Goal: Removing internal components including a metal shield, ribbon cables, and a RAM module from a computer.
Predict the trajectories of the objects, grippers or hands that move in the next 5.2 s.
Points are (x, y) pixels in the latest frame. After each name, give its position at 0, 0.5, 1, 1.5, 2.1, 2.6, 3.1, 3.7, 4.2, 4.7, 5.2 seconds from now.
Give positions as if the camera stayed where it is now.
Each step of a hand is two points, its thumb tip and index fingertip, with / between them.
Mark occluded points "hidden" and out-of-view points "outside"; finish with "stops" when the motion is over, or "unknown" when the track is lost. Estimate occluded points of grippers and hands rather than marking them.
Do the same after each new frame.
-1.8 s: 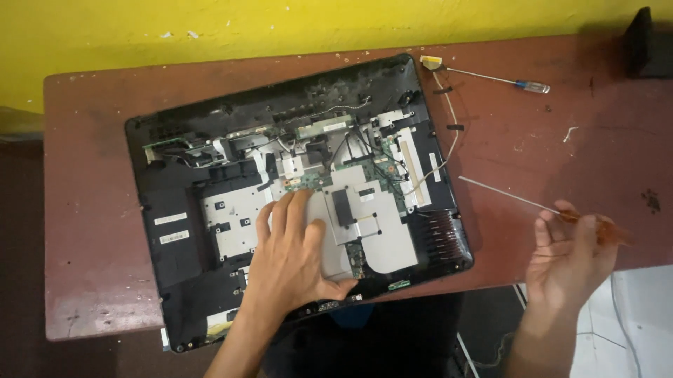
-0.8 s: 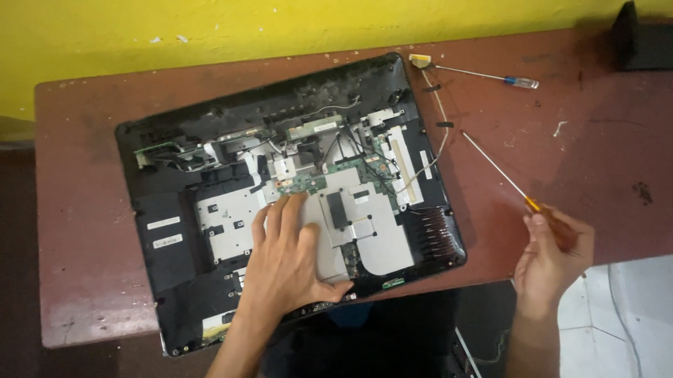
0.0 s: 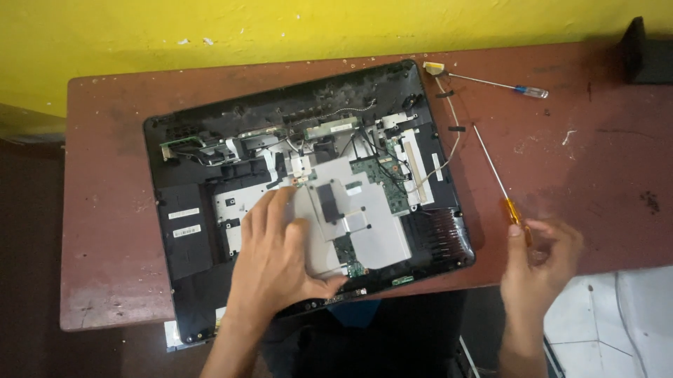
gray metal shield plate: (341, 217) (344, 211) (334, 213) (205, 270) outside outside outside outside outside stops
left hand: (349, 285)/(293, 241) (348, 286)/(287, 234) (260, 280)/(250, 230) (159, 350)/(142, 315) outside outside outside outside outside (319, 332)/(290, 303) (369, 307)/(355, 305)
right hand: (514, 228)/(527, 224) (399, 243)/(402, 207) (394, 244)/(393, 207) (355, 267)/(349, 227) outside outside/(95, 377) outside/(111, 355) outside (509, 264)/(535, 248) (506, 243)/(526, 224) (496, 211)/(515, 194)

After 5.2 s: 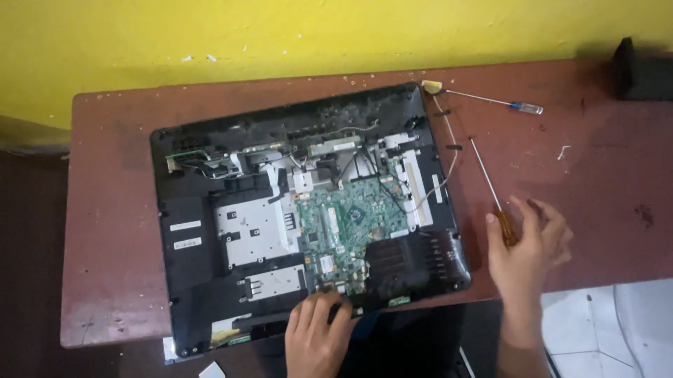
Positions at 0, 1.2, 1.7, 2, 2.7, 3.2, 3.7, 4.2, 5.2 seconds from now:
gray display cable with yellow connector: (451, 166) (454, 170) (451, 180) (445, 178) stops
left hand: (363, 312)/(349, 309) (350, 165)/(366, 161) (345, 182)/(378, 150) (319, 258)/(326, 242) (354, 315)/(335, 310) stops
right hand: (493, 220)/(511, 204) (503, 225)/(513, 211) (503, 223)/(512, 211) (503, 223)/(514, 212) (421, 244)/(421, 224) (380, 238)/(373, 225) (382, 236)/(380, 228) (377, 240)/(378, 233) (376, 238)/(376, 235)

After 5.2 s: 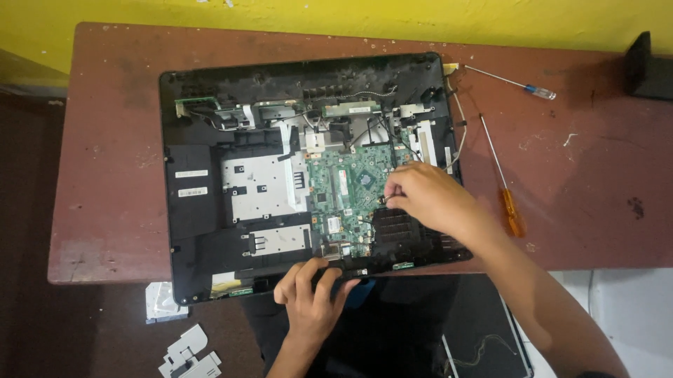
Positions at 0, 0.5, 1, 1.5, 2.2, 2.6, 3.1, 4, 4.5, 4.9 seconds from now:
silver coin cell battery: (386, 200) (400, 197) (325, 265) (92, 269) (89, 222) (83, 224) (90, 221) stops
left hand: (356, 279)/(336, 272) (363, 285)/(340, 273) (323, 275)/(322, 274) (90, 278)/(98, 281) (83, 226)/(81, 228) (75, 226)/(67, 226) (195, 260)/(187, 247) (324, 262)/(312, 241) (329, 278)/(307, 256) (340, 280)/(308, 249)
right hand: (388, 206)/(388, 203) (401, 197)/(391, 193) (331, 272)/(324, 264) (214, 330)/(203, 308) (248, 312)/(238, 292) (250, 319)/(239, 302) (406, 268)/(410, 254) (401, 249)/(403, 235) (413, 227)/(407, 215) (376, 243)/(376, 228)

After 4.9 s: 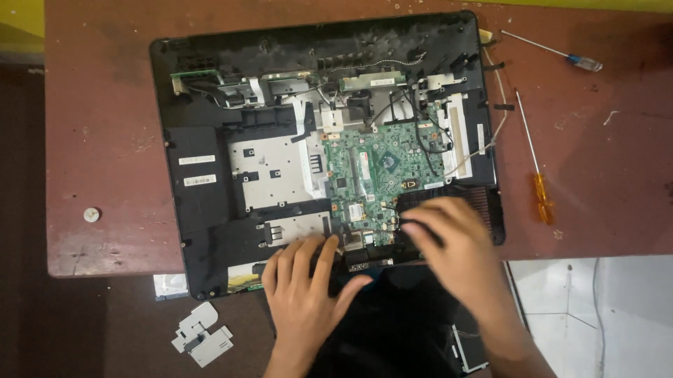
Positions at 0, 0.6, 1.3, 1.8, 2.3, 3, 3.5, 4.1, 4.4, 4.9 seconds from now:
left hand: (372, 273)/(335, 241) (387, 265)/(345, 223) (387, 265)/(345, 224) (388, 265)/(347, 222) stops
right hand: (407, 230)/(406, 214) (373, 223)/(380, 219) (374, 220)/(378, 217) (375, 217)/(376, 218) (376, 215)/(377, 222) (376, 216)/(377, 222) (375, 215)/(377, 223) (370, 217)/(374, 223) (387, 218)/(393, 214) (380, 212)/(381, 204)

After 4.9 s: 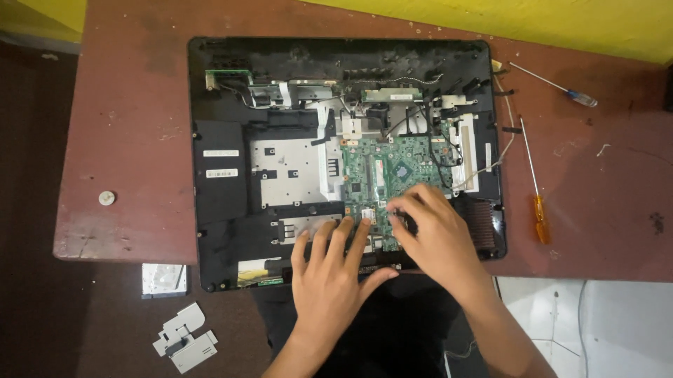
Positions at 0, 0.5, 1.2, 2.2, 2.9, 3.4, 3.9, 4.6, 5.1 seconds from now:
thin black antenna wire: hidden hidden hidden (360, 204) (360, 204) (357, 204) (358, 203) (354, 201) (335, 200)
left hand: (398, 267)/(364, 223) (397, 269)/(361, 225) (394, 267)/(359, 221) (395, 274)/(346, 217) (396, 272)/(348, 209) (395, 270)/(346, 208) (394, 270)/(346, 208) (384, 274)/(339, 233) (314, 210)/(328, 217)
right hand: (391, 219)/(392, 212) (370, 211)/(375, 207) (369, 205)/(373, 207) (379, 230)/(380, 209) (374, 236)/(371, 210) (367, 225)/(367, 207) (370, 226)/(372, 207) (410, 227)/(407, 213) (415, 226)/(405, 215)

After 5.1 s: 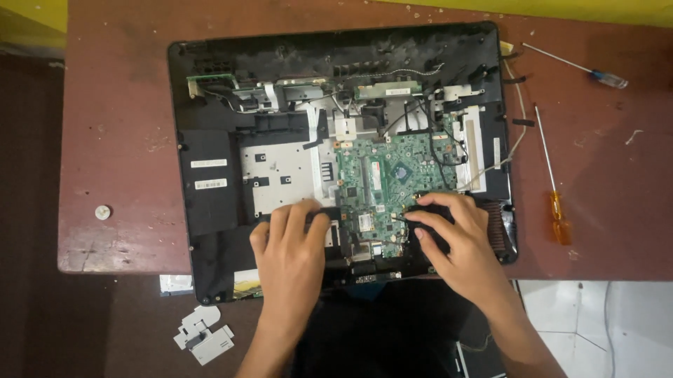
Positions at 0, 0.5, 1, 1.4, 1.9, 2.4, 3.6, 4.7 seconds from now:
thin black antenna wire: (331, 208) (317, 198) (325, 201) (323, 204) hidden hidden hidden hidden
left hand: (310, 219)/(324, 227) (304, 202)/(305, 201) (300, 216)/(316, 202) (300, 213)/(312, 203) (317, 217)/(329, 207) (338, 195)/(369, 182) (342, 197)/(358, 180) (319, 221)/(328, 223)
right hand: (419, 231)/(408, 219) (437, 223)/(433, 210) (492, 230)/(496, 219) (557, 224)/(573, 213) (414, 201)/(413, 176) (399, 197)/(388, 156) (398, 195)/(393, 164) (367, 233)/(370, 213)

